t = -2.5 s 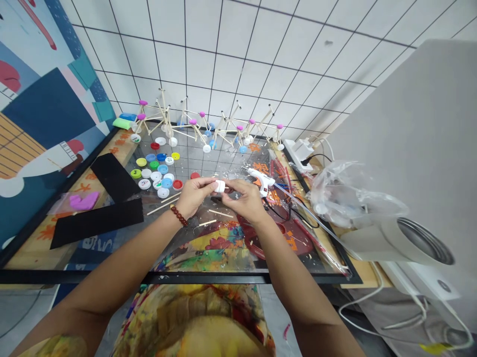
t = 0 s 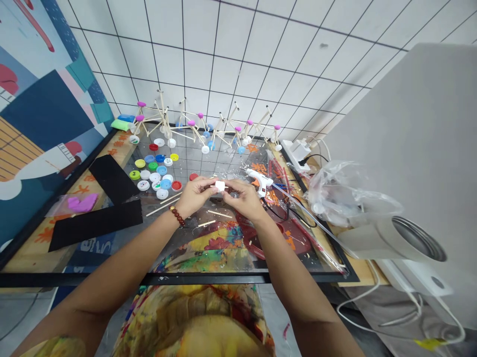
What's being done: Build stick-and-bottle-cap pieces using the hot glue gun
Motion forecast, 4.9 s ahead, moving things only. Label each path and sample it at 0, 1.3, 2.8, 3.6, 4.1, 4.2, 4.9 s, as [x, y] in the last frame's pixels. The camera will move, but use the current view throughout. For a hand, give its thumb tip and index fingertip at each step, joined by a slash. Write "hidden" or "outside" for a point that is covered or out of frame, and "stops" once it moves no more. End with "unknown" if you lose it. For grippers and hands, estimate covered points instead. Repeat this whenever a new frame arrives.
white bottle cap: [222, 186] [224, 185] [231, 179] [226, 186] [224, 184] stops
left hand: [221, 190]/[221, 182] [220, 189]/[222, 180] [208, 172]/[202, 184] [222, 191]/[222, 180] [220, 189]/[219, 179] [220, 187]/[219, 180] [216, 182]/[215, 182]
right hand: [223, 192]/[217, 184] [221, 193]/[221, 185] [234, 178]/[227, 189] [229, 177]/[223, 198] [220, 191]/[217, 181] [220, 191]/[216, 182] [220, 193]/[223, 172]

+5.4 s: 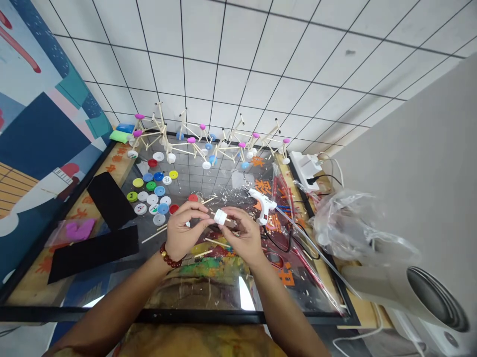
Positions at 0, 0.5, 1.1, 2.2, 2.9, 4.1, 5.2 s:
left hand: [213, 219]/[210, 219] [202, 212]/[205, 208] [213, 225]/[217, 223] [214, 222]/[209, 219] [214, 224]/[220, 219] [216, 223]/[219, 214] [216, 224]/[222, 213]

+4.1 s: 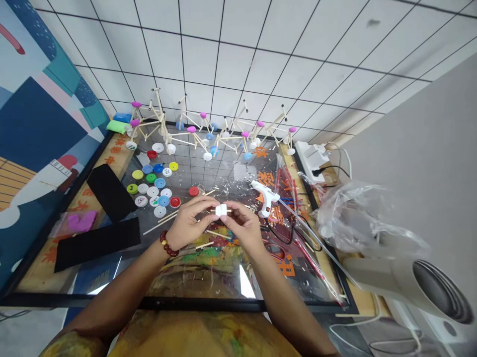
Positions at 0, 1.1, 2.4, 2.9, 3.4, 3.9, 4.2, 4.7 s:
white bottle cap: [224, 210] [223, 212] [226, 211] [224, 213] [225, 215] [225, 220] [224, 216] [223, 215]
left hand: [217, 215]/[221, 206] [218, 217]/[224, 205] [212, 214]/[215, 195] [220, 218]/[222, 205] [222, 220]/[223, 206] [225, 220]/[225, 212] [221, 214]/[222, 210] [222, 214]/[222, 211]

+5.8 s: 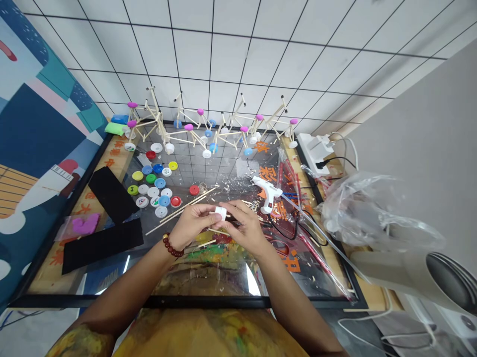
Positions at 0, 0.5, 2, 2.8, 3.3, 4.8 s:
white bottle cap with short stick: [218, 212] [217, 211] [215, 210] [199, 191] [202, 195] [212, 202]
white bottle cap: [224, 213] [222, 213] [223, 212] [230, 204] stops
white hot glue gun: [268, 190] [268, 190] [268, 190] [269, 188] [265, 195] [257, 221]
left hand: [224, 215]/[224, 211] [220, 210]/[222, 209] [219, 214]/[222, 204] [199, 195]/[198, 185] [202, 200]/[201, 187] [213, 210]/[212, 194]
right hand: [219, 222]/[217, 205] [216, 226]/[219, 202] [223, 218]/[220, 204] [254, 198]/[258, 200] [270, 201]/[287, 188] [249, 230]/[243, 237]

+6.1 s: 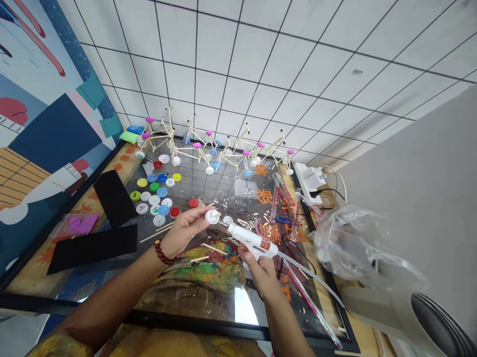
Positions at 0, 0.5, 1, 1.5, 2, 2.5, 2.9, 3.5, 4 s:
white bottle cap with short stick: [212, 216] [212, 216] [213, 217] [214, 220] [216, 222] [217, 225] [217, 224] [216, 223] [216, 220]
left hand: [210, 221]/[214, 208] [210, 222]/[214, 208] [209, 223]/[213, 208] [212, 225]/[216, 211] [214, 227]/[218, 213] [215, 228]/[221, 217] [216, 229]/[222, 216] [215, 227]/[220, 215] [213, 225]/[218, 213]

